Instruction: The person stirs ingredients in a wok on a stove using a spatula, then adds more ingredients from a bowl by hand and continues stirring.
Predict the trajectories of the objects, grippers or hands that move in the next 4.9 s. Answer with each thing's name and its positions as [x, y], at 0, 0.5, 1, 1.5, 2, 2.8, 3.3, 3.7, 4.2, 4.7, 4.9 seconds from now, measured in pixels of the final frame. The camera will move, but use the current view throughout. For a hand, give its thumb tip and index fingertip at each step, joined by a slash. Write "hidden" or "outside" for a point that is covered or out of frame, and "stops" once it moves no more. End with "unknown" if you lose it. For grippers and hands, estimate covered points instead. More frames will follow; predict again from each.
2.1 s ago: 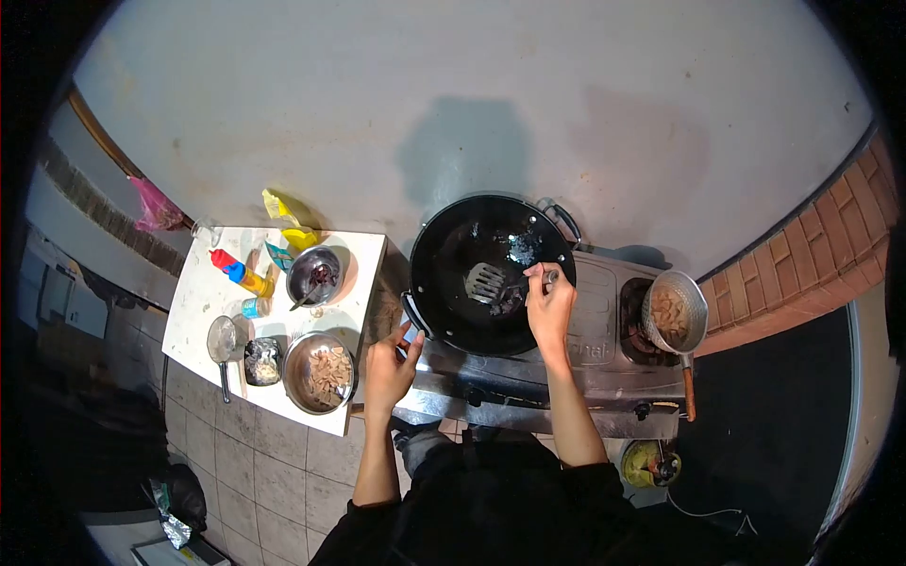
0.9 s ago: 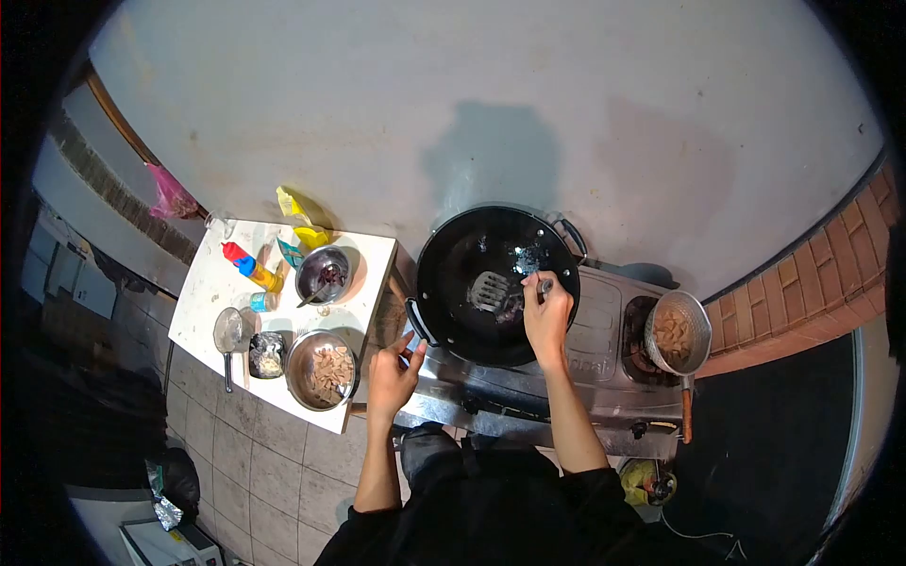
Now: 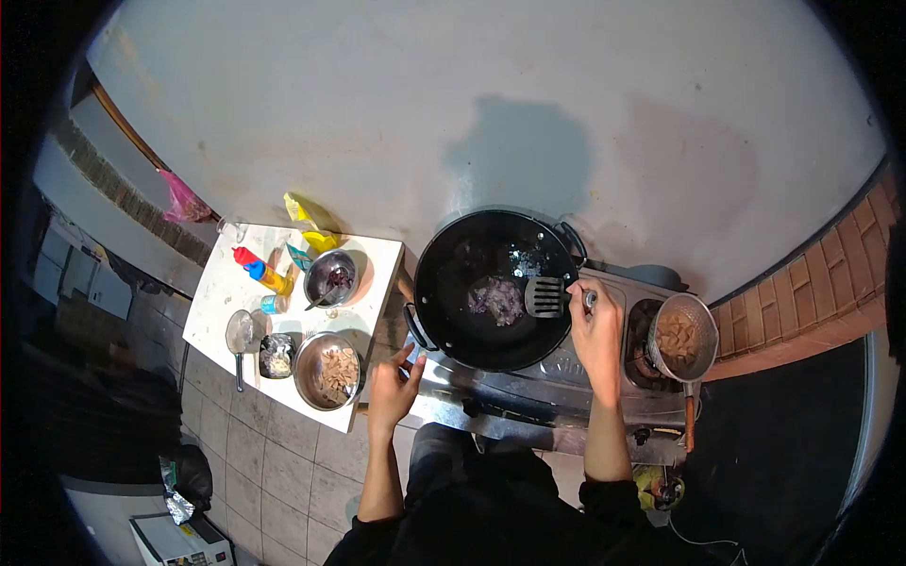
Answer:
slotted metal spatula: [561, 297] [527, 298] [541, 292] [533, 300] [540, 310] [547, 311] [537, 310] [532, 311] [531, 287] stops
right hand: [577, 289]/[580, 289] [542, 280]/[544, 283] [551, 323]/[548, 311] [535, 347]/[529, 335] [548, 346]/[543, 337] [550, 335]/[554, 336] [537, 314]/[543, 313] [534, 287]/[542, 287] [537, 284]/[541, 281] [538, 288]/[544, 286] [533, 291]/[537, 289]

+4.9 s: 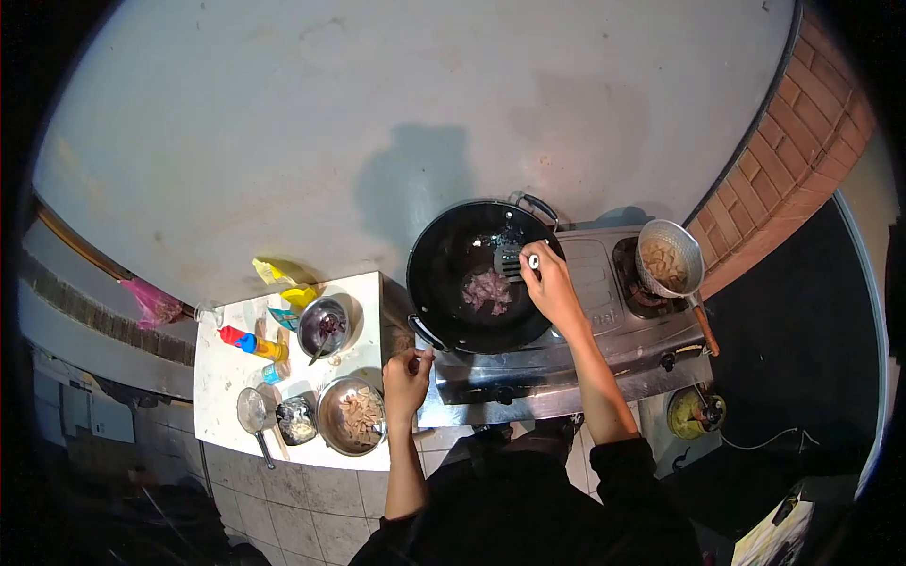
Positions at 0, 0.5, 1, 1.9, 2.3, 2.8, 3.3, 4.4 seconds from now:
slotted metal spatula: [517, 262] [523, 260] [514, 262] [506, 249] [511, 257] [509, 255] [510, 253] [490, 252]
left hand: [431, 348]/[425, 359] [433, 344]/[427, 354] [432, 344]/[432, 356] [339, 360]/[350, 376] [393, 355]/[389, 362] [395, 352]/[394, 362] [394, 361]/[393, 370] [413, 368]/[411, 375]
right hand: [523, 260]/[526, 258] [528, 261]/[532, 257] [518, 259]/[523, 255] [513, 261]/[511, 255] [515, 258]/[519, 253] [514, 251]/[521, 250] [512, 254]/[518, 251] [493, 238]/[502, 241]

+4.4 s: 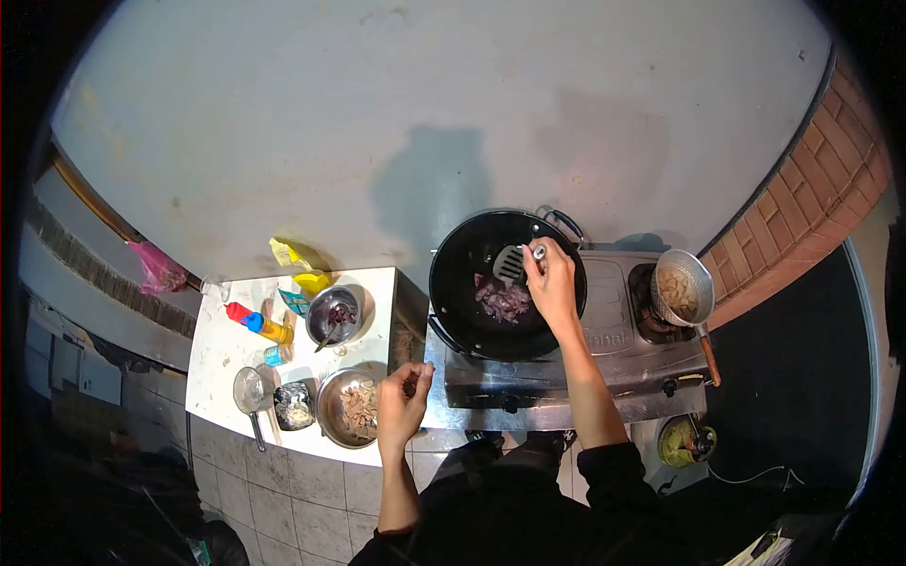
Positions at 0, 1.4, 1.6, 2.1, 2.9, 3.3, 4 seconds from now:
slotted metal spatula: [520, 262] [520, 278] [532, 272] [553, 295] [528, 305] [528, 306] [538, 310]
left hand: [431, 367]/[426, 374] [445, 364]/[440, 370] [442, 360]/[437, 365] [449, 357]/[444, 359] [446, 338]/[440, 348] [445, 339]/[439, 349] [434, 359]/[434, 358]
right hand: [524, 249]/[532, 252] [522, 277]/[529, 276] [538, 275]/[541, 273] [565, 308]/[562, 296] [540, 318]/[538, 313] [535, 320]/[535, 312] [546, 329]/[546, 319]

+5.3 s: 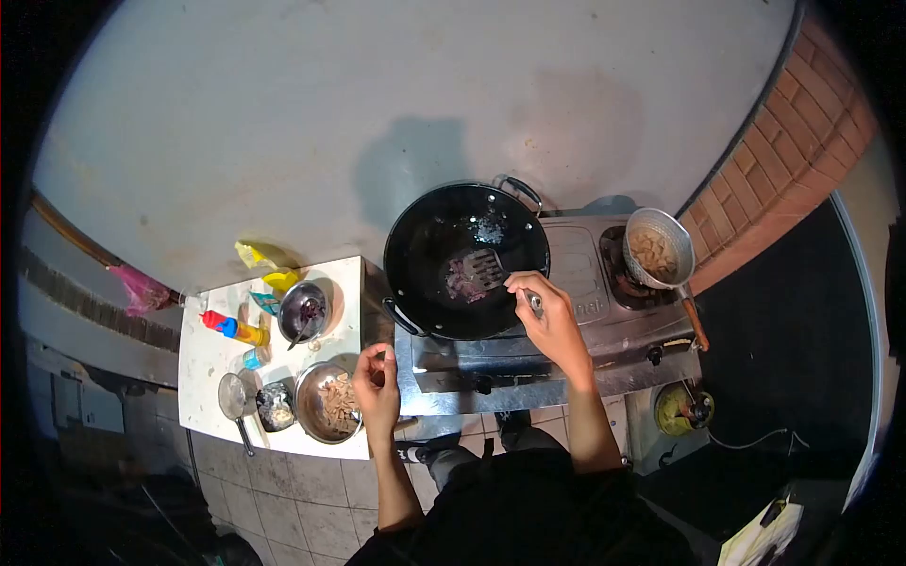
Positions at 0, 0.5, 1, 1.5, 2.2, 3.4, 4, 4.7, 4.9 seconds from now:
slotted metal spatula: [503, 277] [504, 277] [517, 284] [506, 280] [504, 281] [514, 264] [517, 265] [507, 264] [508, 265]
left hand: [392, 352]/[390, 348] [399, 325]/[396, 329] [390, 330]/[389, 335] [393, 326]/[393, 332] [402, 325]/[401, 335] [397, 334]/[396, 343] [401, 341]/[399, 347] stops
right hand: [519, 294]/[516, 286] [514, 276]/[515, 273] [525, 287]/[528, 280] [514, 291]/[513, 274] [514, 291]/[512, 276] [525, 271]/[523, 261] [539, 259]/[533, 257] [526, 260]/[521, 256] [526, 262]/[521, 259]

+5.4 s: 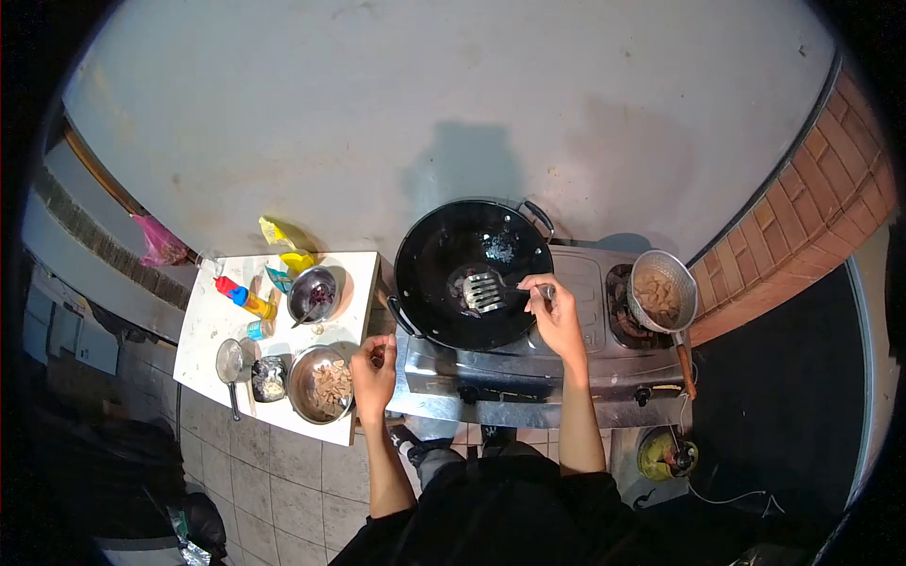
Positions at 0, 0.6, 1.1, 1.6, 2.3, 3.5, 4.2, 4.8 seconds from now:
left hand: [393, 338]/[391, 342] [400, 339]/[398, 345] [396, 345]/[394, 350] [385, 360]/[384, 365] [390, 341]/[384, 343] [401, 325]/[394, 327] stops
right hand: [531, 289]/[525, 288] [528, 294]/[522, 291] [525, 293]/[521, 289] [539, 279]/[537, 275] [514, 288]/[516, 279] [502, 279]/[509, 281] [506, 274]/[511, 276] [499, 277]/[506, 276]

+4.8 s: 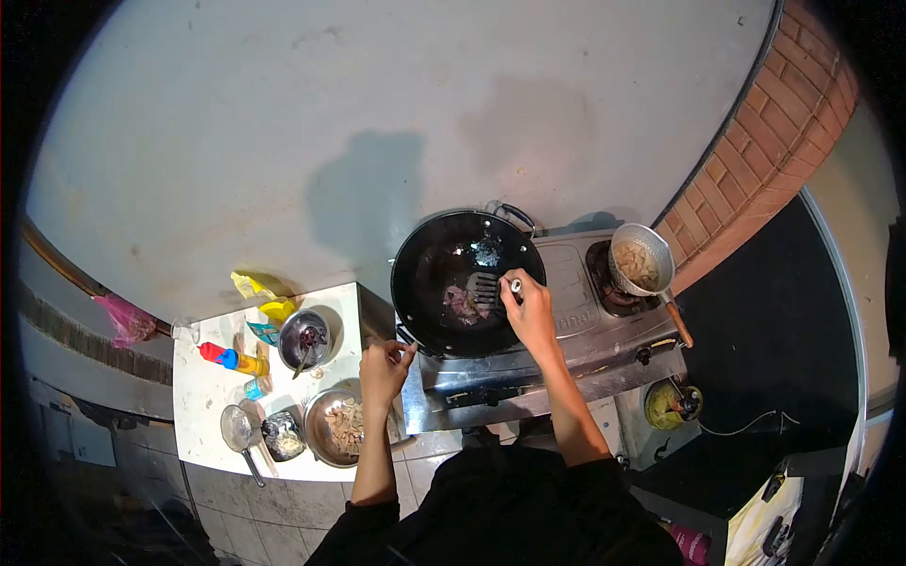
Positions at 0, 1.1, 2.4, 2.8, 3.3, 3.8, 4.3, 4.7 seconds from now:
right hand: [503, 282]/[508, 280] [525, 273]/[525, 269] [499, 280]/[502, 275] [497, 286]/[500, 282] [517, 281]/[520, 286] stops

